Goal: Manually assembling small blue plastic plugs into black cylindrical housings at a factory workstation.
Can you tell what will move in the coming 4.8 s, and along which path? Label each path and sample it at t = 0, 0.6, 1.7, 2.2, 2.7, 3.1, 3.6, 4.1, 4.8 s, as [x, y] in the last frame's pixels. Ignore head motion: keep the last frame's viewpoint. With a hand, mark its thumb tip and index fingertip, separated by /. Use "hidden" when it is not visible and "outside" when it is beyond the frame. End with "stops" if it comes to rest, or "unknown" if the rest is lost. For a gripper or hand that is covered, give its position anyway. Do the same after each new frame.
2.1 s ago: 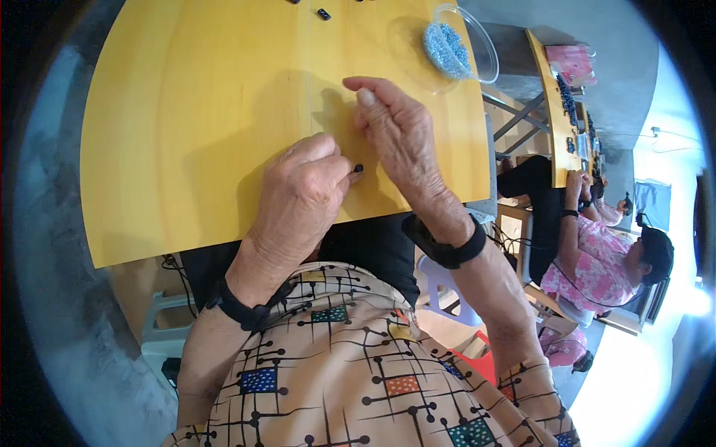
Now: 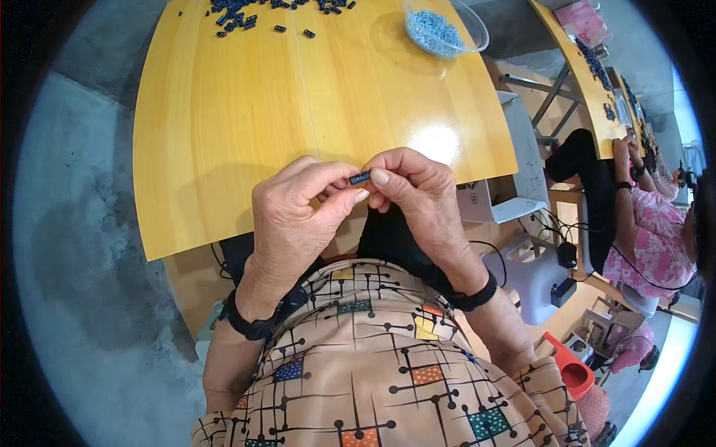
dark cylindrical housing: [359, 178] [369, 197] [373, 176] [396, 158] [383, 137] [373, 121] [367, 132] [455, 122] hidden
left hand: [352, 187]/[349, 174] [362, 205]/[361, 190] [360, 182]/[371, 164] [380, 161]/[392, 144] [371, 139]/[389, 118] [349, 90]/[355, 79] [330, 71]/[334, 64] unknown
right hand: [373, 175]/[368, 175] [389, 185]/[370, 181] [391, 169]/[364, 181] [411, 152]/[387, 162] [387, 124]/[375, 141] [371, 126]/[366, 128] [362, 137]/[360, 138] [451, 129]/[440, 130] [550, 145]/[549, 140]

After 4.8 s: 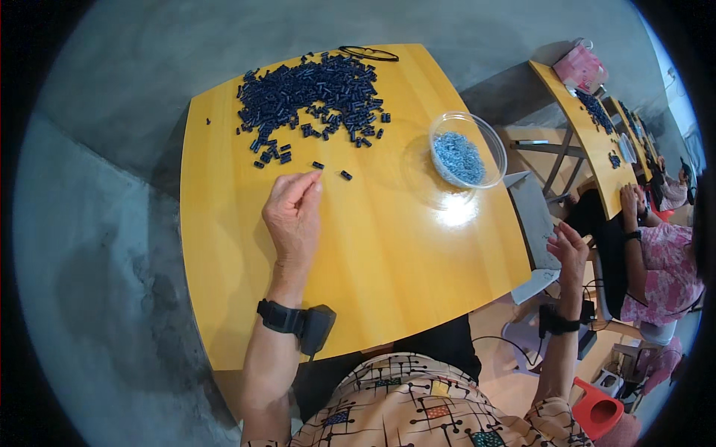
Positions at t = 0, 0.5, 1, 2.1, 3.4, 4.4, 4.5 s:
dark cylindrical housing: [346, 175] [346, 175] [346, 175] hidden hidden [416, 240] [417, 240]
left hand: [318, 186]/[320, 176] [316, 175]/[318, 158] [316, 167]/[316, 157] [354, 131]/[354, 127] [324, 174]/[327, 166] [416, 246]/[418, 234] [416, 246]/[419, 234]
right hand: [561, 232]/[560, 224] [418, 289]/[402, 272] [363, 198]/[355, 176] [439, 309]/[425, 266] [437, 297]/[433, 267] [423, 258]/[420, 244] [424, 256]/[421, 244]

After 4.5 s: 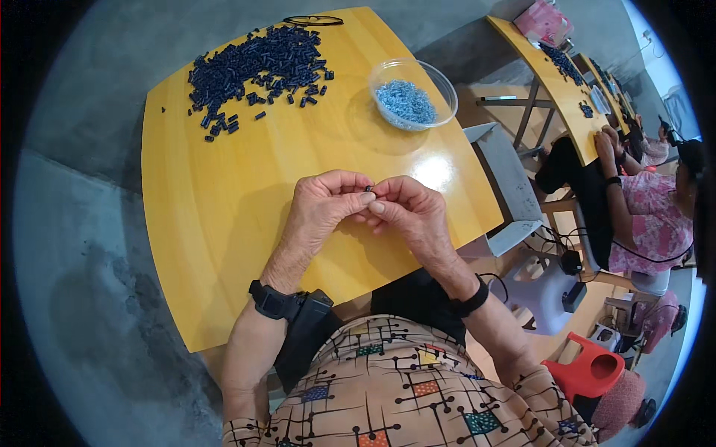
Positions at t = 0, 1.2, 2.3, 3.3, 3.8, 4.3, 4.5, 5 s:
dark cylindrical housing: [368, 189] [384, 185] [372, 184] [352, 164] stops
left hand: [366, 193]/[369, 182] [381, 182]/[380, 183] [372, 187]/[370, 177] [344, 155]/[353, 158] [338, 152]/[348, 154] stops
right hand: [375, 204]/[371, 192] [399, 182]/[389, 178] [387, 187]/[380, 183] [439, 142]/[435, 133] [411, 114]/[406, 109] [413, 124]/[408, 118] [411, 122]/[404, 115] [411, 112]/[407, 110]

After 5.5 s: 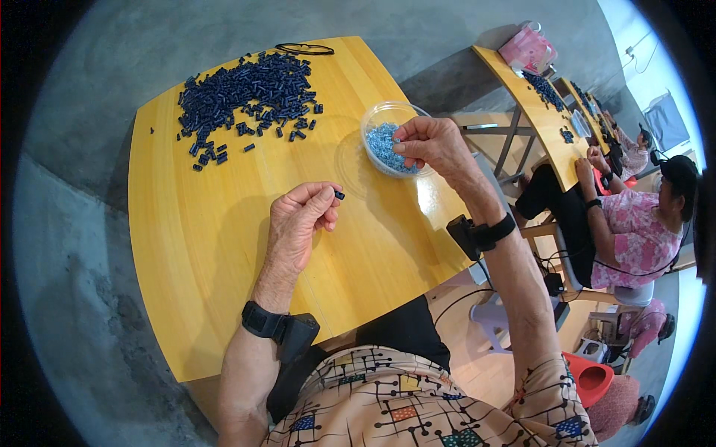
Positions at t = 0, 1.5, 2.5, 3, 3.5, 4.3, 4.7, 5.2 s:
dark cylindrical housing: [339, 194] [363, 238] [369, 271] [376, 274] [380, 281] [376, 291] [375, 297] [370, 304]
small light blue insert: [396, 141] [375, 238] [382, 271] [391, 276] [392, 281] hidden hidden hidden
left hand: [328, 190]/[337, 190] [347, 237]/[357, 227] [356, 275]/[362, 260] [363, 277]/[370, 262] [369, 287]/[373, 269] [367, 295]/[370, 279] [366, 300]/[371, 289] [361, 307]/[364, 295]
right hand: [397, 147]/[396, 141] [384, 239]/[380, 231] [385, 275]/[389, 264] [397, 280]/[394, 267] [398, 281]/[397, 275] [391, 289]/[387, 276] [387, 298]/[382, 281] [383, 305]/[380, 291]

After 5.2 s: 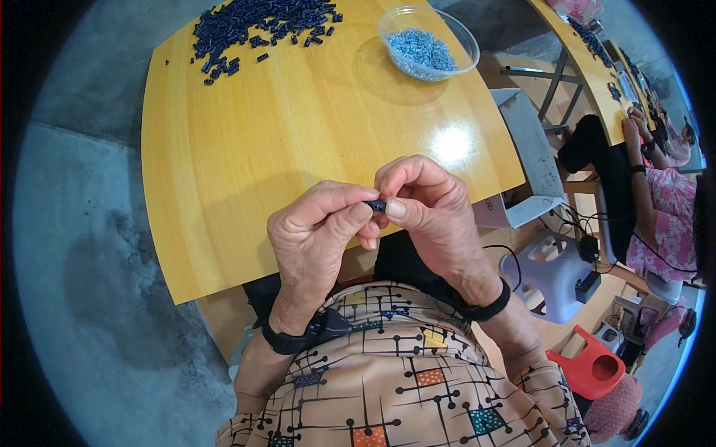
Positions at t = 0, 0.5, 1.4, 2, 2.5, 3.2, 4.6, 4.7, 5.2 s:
dark cylindrical housing: [376, 206] [360, 198] [358, 202] [366, 214] [355, 210] [352, 214] [310, 194] stops
left hand: [364, 209]/[370, 195] [343, 200]/[354, 189] [344, 202]/[353, 193] [352, 216]/[363, 204] [338, 213]/[350, 201] [336, 216]/[346, 204] [294, 204]/[309, 189] [290, 203]/[305, 188] [295, 195]/[317, 180]
right hand: [391, 208]/[389, 190] [385, 191]/[376, 183] [375, 200]/[371, 188] [380, 211]/[375, 201] [370, 214]/[365, 201] [365, 222]/[362, 205] [327, 210]/[322, 192] [325, 207]/[319, 190] [322, 199]/[323, 189]

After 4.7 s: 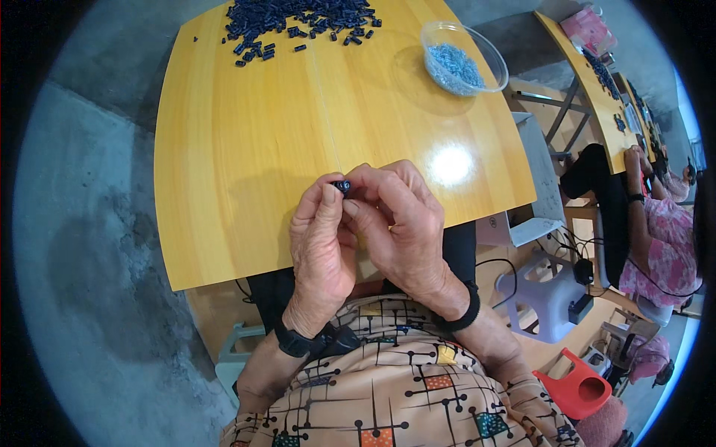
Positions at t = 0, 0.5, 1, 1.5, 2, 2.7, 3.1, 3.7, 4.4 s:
dark cylindrical housing: [341, 186] [347, 182] [354, 185] [359, 187] [371, 191] [380, 199] [383, 201] [384, 203] [387, 212]
small dark blue plug: hidden hidden hidden [380, 194] [390, 196] [398, 203] [397, 206] [397, 208] hidden
left hand: [323, 193]/[339, 180] [330, 185]/[354, 173] [335, 191]/[354, 175] [344, 190]/[359, 178] [358, 195]/[366, 181] [363, 197]/[376, 187] [364, 197]/[377, 190] [373, 199]/[379, 192] [378, 210]/[380, 201]
right hand: [358, 201]/[358, 182] [356, 193]/[361, 183] [363, 203]/[361, 194] [382, 202]/[383, 187] [400, 203]/[401, 187] [402, 210]/[405, 193] [401, 215]/[405, 197] [398, 219]/[404, 204] [393, 225]/[404, 217]

